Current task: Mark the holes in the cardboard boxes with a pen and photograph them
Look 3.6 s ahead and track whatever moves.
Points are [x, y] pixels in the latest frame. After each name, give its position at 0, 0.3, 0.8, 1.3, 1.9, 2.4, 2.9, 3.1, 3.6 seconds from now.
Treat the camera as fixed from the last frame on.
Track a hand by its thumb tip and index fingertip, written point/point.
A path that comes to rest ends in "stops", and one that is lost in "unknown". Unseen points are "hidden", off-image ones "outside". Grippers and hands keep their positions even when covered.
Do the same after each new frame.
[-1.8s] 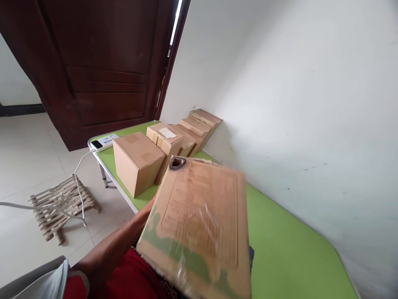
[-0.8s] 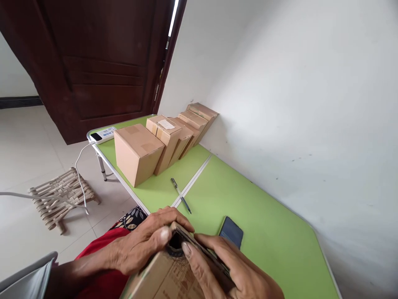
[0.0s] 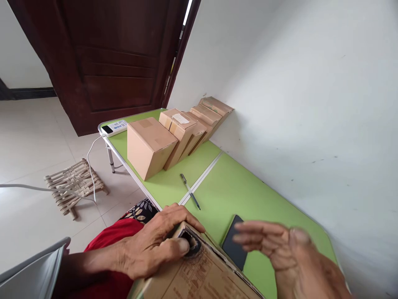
cardboard box with green print: [196, 272] [199, 257] [198, 261] [232, 243] [239, 197] [234, 202] [237, 204] [241, 205] [242, 209]
black and clear pen: [190, 191] [187, 184] [215, 201] [339, 272] [354, 232] [338, 225] [348, 221] [371, 213] [281, 247]
left hand: [193, 251]/[205, 235] outside/[206, 221] [185, 289]/[197, 216] [223, 215]/[230, 174] [240, 175]/[242, 154] [243, 182]/[249, 157] [242, 184]/[246, 157] [241, 185]/[243, 160] [239, 188]/[243, 162]
right hand: [271, 210]/[246, 215] [194, 189]/[199, 197] unknown

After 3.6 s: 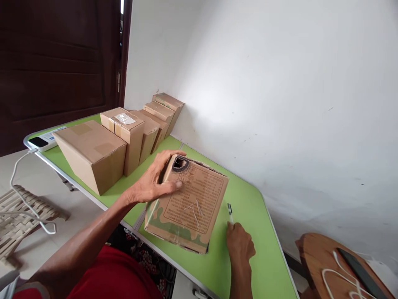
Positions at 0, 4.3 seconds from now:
cardboard box with green print: [188, 203] [201, 172]
black and clear pen: [231, 218] [231, 227]
left hand: [182, 184]/[185, 157] [177, 158]/[180, 155]
right hand: [233, 220]/[228, 227] [209, 193]/[202, 193]

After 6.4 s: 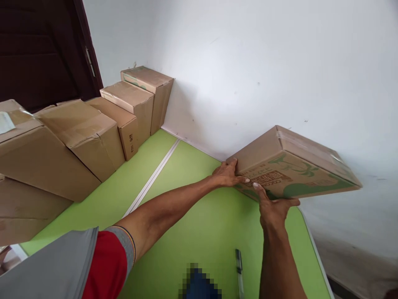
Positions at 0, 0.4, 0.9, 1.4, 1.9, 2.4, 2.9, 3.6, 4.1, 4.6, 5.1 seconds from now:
cardboard box with green print: [289, 166] [273, 172] stops
plain taped cardboard box: [28, 212] [28, 212] [28, 212] [86, 206] [129, 230] [125, 214] [134, 239] [150, 251] [160, 225] [154, 252] [160, 233]
left hand: [256, 181]/[236, 158] [239, 208]/[220, 174] unknown

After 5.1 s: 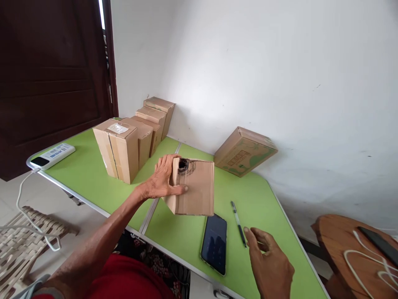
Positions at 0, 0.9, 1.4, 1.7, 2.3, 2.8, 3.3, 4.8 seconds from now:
plain taped cardboard box: [192, 188] [191, 188] [189, 188] [189, 186] [205, 184] [205, 190] [196, 191] [197, 185]
black and clear pen: [239, 224] [239, 224] [239, 224] [239, 224] [239, 224] [253, 213] [234, 193] [232, 216]
left hand: [188, 188]/[182, 162] [190, 191]/[184, 163] [184, 163]/[185, 162] [187, 161]/[188, 163] [200, 177]/[203, 154] [202, 186]/[202, 156] [197, 187]/[198, 156] [193, 181]/[192, 155]
right hand: [246, 227]/[247, 232] [207, 177]/[221, 168] [189, 162]/[197, 159] [192, 160]/[201, 160] [234, 197]/[239, 202] [243, 214]/[248, 221] [213, 174]/[214, 174] [233, 216]/[243, 231]

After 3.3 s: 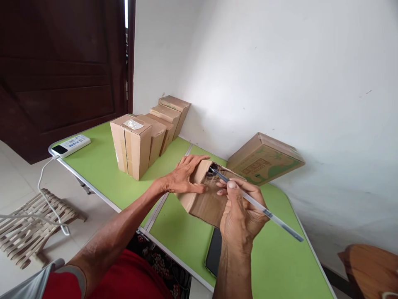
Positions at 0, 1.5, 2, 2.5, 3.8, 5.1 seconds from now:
plain taped cardboard box: [206, 195] [208, 189] [206, 185] [207, 186] [205, 192] [209, 192]
black and clear pen: [256, 204] [243, 226] [232, 223] stops
black smartphone: [214, 252] [214, 252] [214, 252] [214, 252] hidden [226, 254]
left hand: [208, 191]/[212, 159] [204, 185]/[205, 157] [202, 180]/[204, 155] [202, 180]/[204, 155] [200, 189]/[204, 158] [200, 189]/[202, 159]
right hand: [229, 180]/[230, 180] [244, 228]/[254, 245] unknown

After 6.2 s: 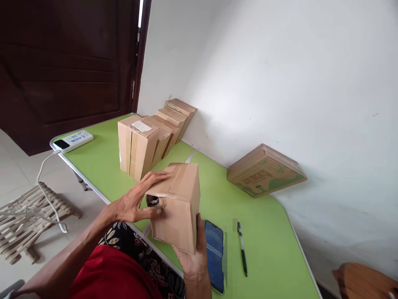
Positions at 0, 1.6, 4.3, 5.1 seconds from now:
plain taped cardboard box: [175, 206] [262, 187] stops
narrow cardboard box with white label: [137, 146] [137, 146] [172, 215] [177, 232]
left hand: [162, 213]/[172, 178] [222, 181]/[214, 160] [184, 188]/[180, 160] [192, 197]/[188, 168]

